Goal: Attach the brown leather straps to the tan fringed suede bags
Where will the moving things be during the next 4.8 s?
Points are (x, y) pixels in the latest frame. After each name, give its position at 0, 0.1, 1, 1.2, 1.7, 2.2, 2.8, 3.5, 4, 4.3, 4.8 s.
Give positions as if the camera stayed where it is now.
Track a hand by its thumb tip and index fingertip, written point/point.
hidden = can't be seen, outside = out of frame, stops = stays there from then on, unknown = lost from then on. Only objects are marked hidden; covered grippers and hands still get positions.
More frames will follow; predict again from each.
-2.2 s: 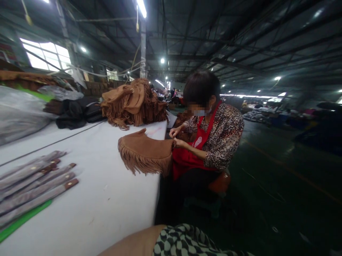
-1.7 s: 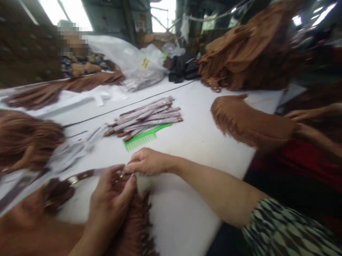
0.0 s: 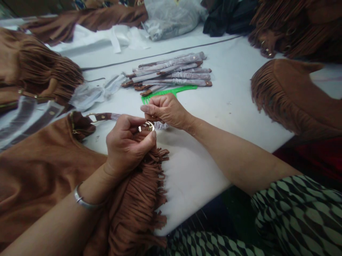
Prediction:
tan fringed suede bag: (64, 181) (65, 181) (71, 179) (70, 177) (61, 182) (69, 184) (63, 182) (66, 182) (67, 194) (69, 196) (33, 213)
brown leather strap in plastic sleeve: (160, 126) (160, 126) (155, 123) (156, 122) (157, 127) (169, 126) (158, 124) (139, 123) (130, 119) (125, 116) (113, 122)
left hand: (153, 132)/(144, 123) (153, 132)/(143, 123) (155, 133)/(146, 125) (153, 132)/(143, 120) (152, 129)/(141, 114) (157, 133)/(152, 121) (153, 131)/(147, 115) (159, 133)/(155, 124) (153, 130)/(150, 114) (159, 129)/(155, 114) (156, 139)/(150, 124)
right hand: (138, 108)/(153, 116) (138, 109)/(152, 117) (140, 114)/(155, 123) (139, 108)/(156, 119) (138, 108)/(151, 121) (147, 117)/(163, 123) (150, 120)/(159, 126) (156, 121)/(163, 126) (151, 121)/(161, 129) (148, 110)/(164, 116) (145, 116)/(155, 117)

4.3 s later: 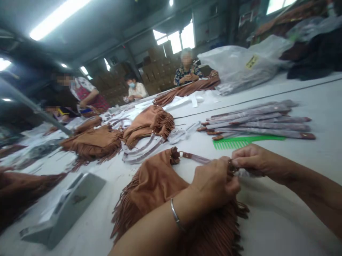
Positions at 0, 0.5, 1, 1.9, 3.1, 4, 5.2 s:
tan fringed suede bag: (168, 203) (157, 203) (163, 200) (168, 198) (166, 196) (166, 196) (164, 198)
brown leather strap in plastic sleeve: (208, 161) (201, 164) (208, 163) (213, 166) (209, 171) (209, 166) (205, 159)
left hand: (236, 180)/(231, 165) (233, 188)/(227, 172) (226, 180)/(218, 173) (228, 183)/(222, 178) (232, 192)/(224, 187) (229, 184)/(223, 179) (230, 184)/(225, 183)
right hand: (229, 162)/(241, 169) (226, 167)/(233, 168) (221, 167)/(231, 171) (224, 173)/(237, 180) (235, 185)/(243, 190) (227, 173)/(233, 170) (205, 162)/(222, 165)

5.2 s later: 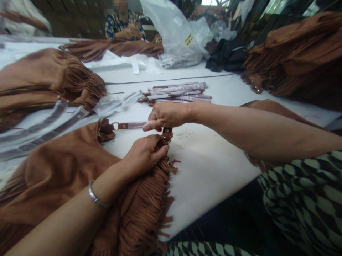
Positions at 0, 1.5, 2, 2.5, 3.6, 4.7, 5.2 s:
tan fringed suede bag: (85, 185) (101, 197) hidden hidden hidden hidden hidden
brown leather strap in plastic sleeve: (143, 125) (170, 104) hidden hidden hidden hidden hidden
tan fringed suede bag: (273, 110) (273, 110) (273, 110) (273, 110) (273, 110) (277, 126) hidden
left hand: (165, 146)/(162, 146) (133, 178)/(114, 165) unknown
right hand: (143, 128)/(160, 130) (189, 112)/(184, 111) (182, 128)/(179, 127) (183, 128)/(181, 127) (242, 132)/(238, 130) (284, 124)/(276, 113) outside

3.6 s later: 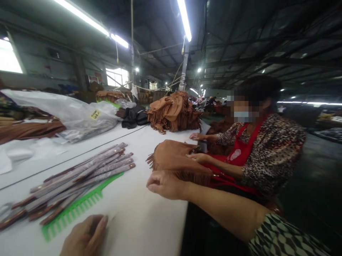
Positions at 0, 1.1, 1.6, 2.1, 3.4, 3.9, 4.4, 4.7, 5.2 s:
tan fringed suede bag: (177, 160) (167, 166) hidden hidden hidden hidden hidden hidden hidden
brown leather strap in plastic sleeve: hidden hidden hidden hidden (76, 169) (55, 150) (98, 208) (87, 210) (72, 221)
right hand: (152, 184)/(149, 183) (178, 153)/(172, 148) (179, 170)/(177, 173) outside (40, 164)/(38, 167) (34, 116)/(27, 121) (21, 243)/(13, 248) outside/(5, 250) outside

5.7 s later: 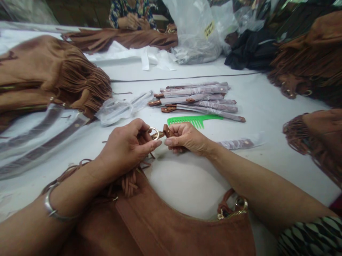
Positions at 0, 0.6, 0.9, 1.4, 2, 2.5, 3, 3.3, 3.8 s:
brown leather strap in plastic sleeve: (214, 144) (219, 147) (222, 145) (225, 160) (212, 156) (203, 147) (204, 149) stops
left hand: (160, 141)/(149, 135) (158, 146)/(160, 131) (152, 142)/(153, 127) (159, 144)/(153, 131) (161, 144)/(156, 137) (162, 142)/(158, 135) (163, 148)/(154, 145) (163, 149)/(154, 147) (164, 147)/(156, 140)
right hand: (163, 141)/(171, 138) (168, 141)/(172, 142) (166, 134)/(171, 136) (154, 140)/(158, 145) (168, 134)/(168, 137) (167, 129)/(173, 136) (169, 131)/(172, 138) (168, 130)/(169, 136) (168, 129)/(172, 136)

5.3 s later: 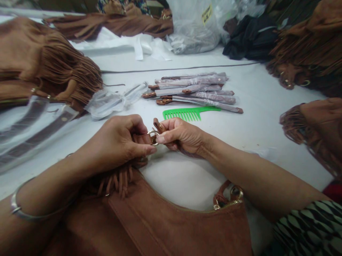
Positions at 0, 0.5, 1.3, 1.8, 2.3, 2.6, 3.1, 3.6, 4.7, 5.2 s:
tan fringed suede bag: (142, 217) (143, 216) (140, 223) (139, 220) (138, 223) (140, 224) (137, 221) stops
brown leather strap in plastic sleeve: (195, 150) (197, 146) (199, 151) (200, 143) (201, 142) (204, 136) (203, 141) (202, 131) (200, 137) (204, 143)
left hand: (156, 148)/(146, 141) (158, 151)/(150, 145) (155, 145)/(150, 140) (154, 149)/(150, 144) (155, 152)/(151, 146) (155, 153)/(151, 147) (155, 153)/(152, 147) (154, 153)/(151, 145) (155, 152)/(152, 147) (152, 158)/(151, 141)
right hand: (157, 141)/(164, 138) (156, 141)/(159, 140) (158, 133)/(164, 136) (158, 129)/(163, 139) (159, 134)/(165, 142) (160, 129)/(163, 138) (164, 136)/(169, 142) (164, 131)/(159, 132) (163, 130)/(171, 139) (152, 143)/(163, 145)

